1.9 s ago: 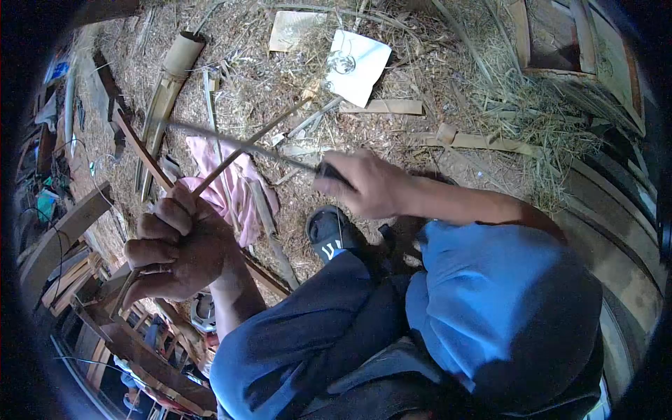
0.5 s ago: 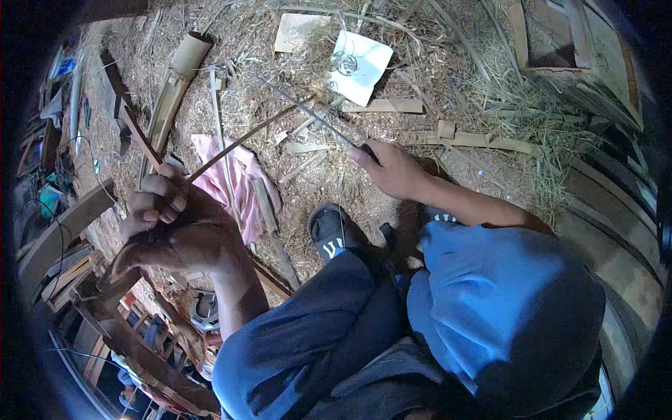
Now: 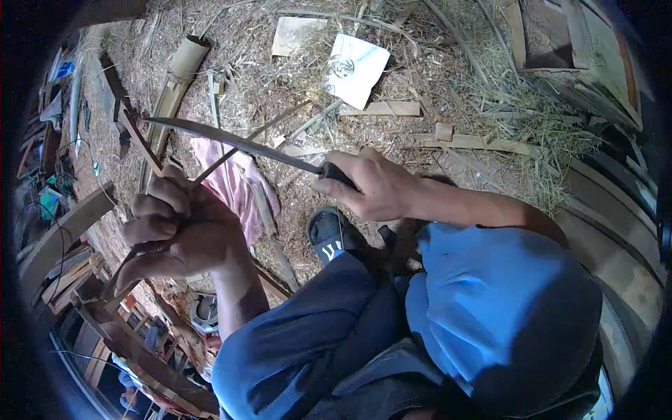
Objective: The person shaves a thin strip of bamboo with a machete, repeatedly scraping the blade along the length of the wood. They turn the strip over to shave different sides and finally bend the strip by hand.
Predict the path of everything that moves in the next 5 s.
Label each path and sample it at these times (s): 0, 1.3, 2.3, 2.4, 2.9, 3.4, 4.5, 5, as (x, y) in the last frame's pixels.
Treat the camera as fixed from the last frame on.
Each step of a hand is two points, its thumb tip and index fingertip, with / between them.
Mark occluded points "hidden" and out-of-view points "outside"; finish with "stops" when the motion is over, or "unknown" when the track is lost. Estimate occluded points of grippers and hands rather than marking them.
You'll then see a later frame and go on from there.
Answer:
black-handled machete: (262, 150) (326, 119) (307, 124) (306, 125) (282, 136) (283, 135) (301, 120) (288, 139)
left hand: (124, 291)/(165, 234) (130, 285)/(169, 223) (125, 283)/(164, 228) (121, 293)/(157, 236) (134, 282)/(174, 226) (129, 281)/(169, 227) (126, 271)/(161, 209) (127, 268)/(164, 216)
right hand: (320, 182)/(340, 177) (343, 147)/(359, 152) (343, 157)/(365, 163) (343, 157)/(364, 162) (327, 168)/(348, 168) (328, 164)/(351, 165) (334, 152)/(350, 152) (335, 173)/(347, 165)

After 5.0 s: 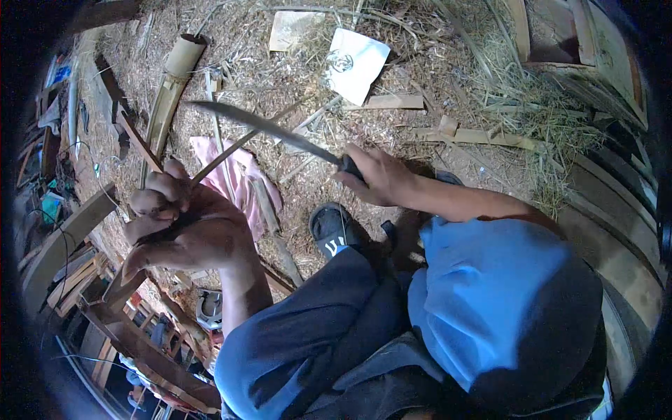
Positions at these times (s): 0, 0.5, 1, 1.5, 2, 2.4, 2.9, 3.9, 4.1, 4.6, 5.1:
thin bamboo strip: (225, 154) (233, 157) (240, 155) (238, 157) (222, 153) (213, 151) (216, 119) (180, 121) (178, 123) (181, 114) (203, 133)
black-handled machete: (288, 136) (333, 111) (333, 144) (343, 141) (334, 122) (344, 90) (355, 63) stops
left hand: (131, 281)/(163, 227) (135, 288)/(176, 241) (143, 298)/(187, 246) (144, 296)/(187, 247) unknown
right hand: (336, 172)/(349, 162) (350, 140)/(369, 144) (340, 152)/(358, 159) (348, 157)/(365, 159) (352, 145)/(366, 152) (377, 118)/(391, 120) (362, 45)/(348, 20) outside outside outside (429, 25)/(428, 25)

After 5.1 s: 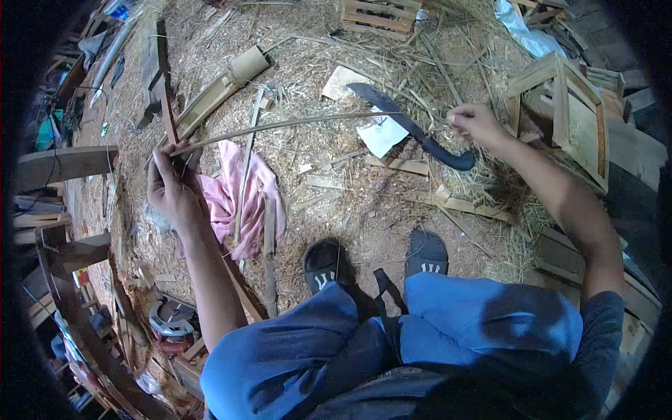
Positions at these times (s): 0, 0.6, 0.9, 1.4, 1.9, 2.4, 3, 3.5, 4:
thin bamboo strip: (281, 124) (256, 142) (256, 144) (273, 138) (304, 139) (313, 148) (287, 153) (305, 147) (309, 150)
black-handled machete: (406, 123) (405, 119) (405, 117) (409, 116) (273, 145) (294, 156) (359, 158) (331, 158) (296, 154)
left hand: (156, 154)/(174, 143) (136, 166)/(154, 155) (148, 159)/(164, 150) (167, 147)/(186, 140) (214, 139)/(226, 135) (225, 155)/(244, 147) (230, 156)/(243, 146) (245, 147)/(257, 143) (247, 152)/(254, 145)
right hand: (452, 111)/(450, 111) (440, 155)/(449, 147) (440, 157)/(448, 144) (422, 155)/(426, 163) (355, 204)/(360, 204) (361, 211)/(369, 208) (379, 194)/(386, 200) (367, 195)/(370, 199) (362, 210)/(364, 204)

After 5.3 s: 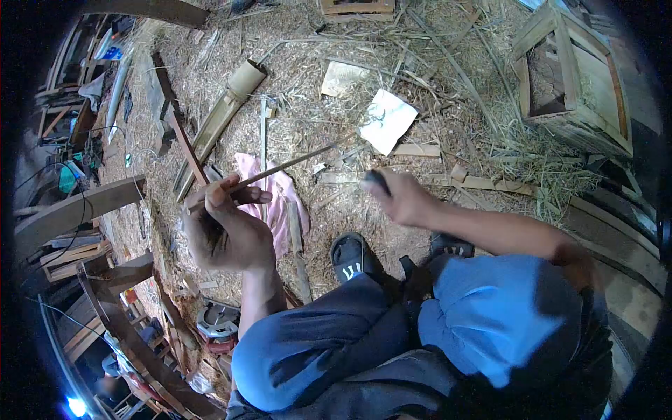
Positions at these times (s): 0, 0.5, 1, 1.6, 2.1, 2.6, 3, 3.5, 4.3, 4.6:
thin bamboo strip: (273, 171) (273, 169) (282, 168) (282, 169) (281, 175) (279, 171) (280, 169) (274, 174) (293, 167) (292, 167)
black-handled machete: (355, 162) (376, 154) (256, 172) (332, 166) (349, 150) (343, 157) (367, 145) (370, 143) (284, 172) (346, 162)
left hand: (205, 192)/(219, 182) (198, 196)/(219, 185) (209, 200)/(216, 190) (211, 196)/(217, 188) (213, 203)/(221, 191) (213, 207)/(217, 190) (208, 207)/(215, 192) (202, 211)/(219, 192) (214, 219)/(230, 189) (213, 217)/(226, 189)
right hand: (365, 188)/(374, 187) (388, 176)/(399, 178) (338, 210)/(348, 203) (357, 196)/(367, 198) (370, 184)/(378, 186) (368, 185)/(382, 191) (379, 175)/(392, 183) (388, 169)/(400, 177) (357, 207)/(365, 203) (370, 188)/(384, 195)

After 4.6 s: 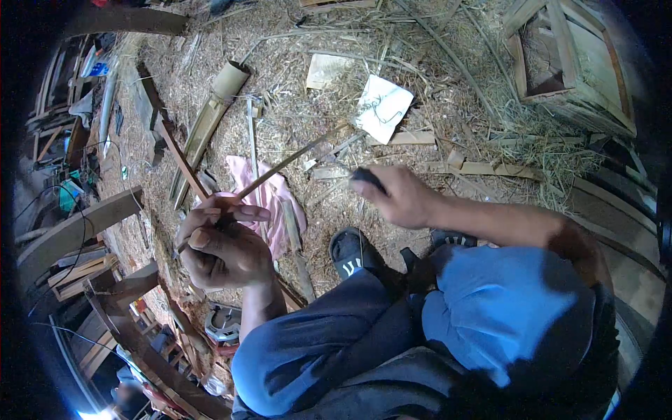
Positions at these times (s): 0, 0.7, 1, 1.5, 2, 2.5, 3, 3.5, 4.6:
thin bamboo strip: (267, 175) (269, 179) (274, 177) (276, 172) (270, 172) (272, 170) (277, 172) (284, 176) (290, 169)
black-handled machete: (331, 160) (323, 178) (311, 188) (265, 188) (297, 162) (375, 149) (368, 143) (371, 140) (334, 160)
left hand: (191, 237)/(204, 206) (189, 244)/(204, 212) (196, 242)/(211, 209) (196, 237)/(210, 207) (179, 241)/(197, 211) (184, 243)/(201, 212) (186, 248)/(202, 213) (199, 267)/(209, 223) (218, 229)/(232, 199)
right hand: (358, 185)/(375, 191) (346, 207)/(363, 206) (344, 206)/(358, 208) (344, 208)/(356, 203) (361, 187)/(372, 188) (383, 173)/(397, 176) (390, 168)/(408, 176) (391, 167)/(403, 171) (381, 182)/(389, 184)

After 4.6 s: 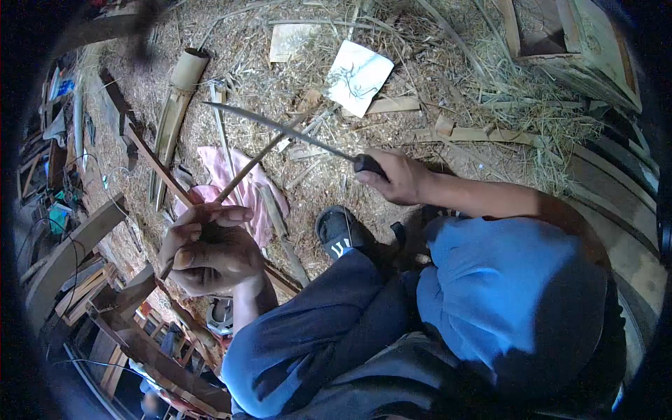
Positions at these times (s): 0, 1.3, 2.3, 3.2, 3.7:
thin bamboo strip: (244, 172) (217, 176) (217, 177) (128, 95) (81, 95)
black-handled machete: (307, 139) (245, 162) (335, 137) (377, 97) (377, 97)
left hand: (176, 261)/(187, 219) (142, 279)/(151, 239) (143, 276)/(152, 242) (60, 217)/(63, 203) (52, 193)/(56, 175)
right hand: (360, 161)/(370, 160) (313, 183)/(329, 177) (349, 148)/(364, 147) outside outside

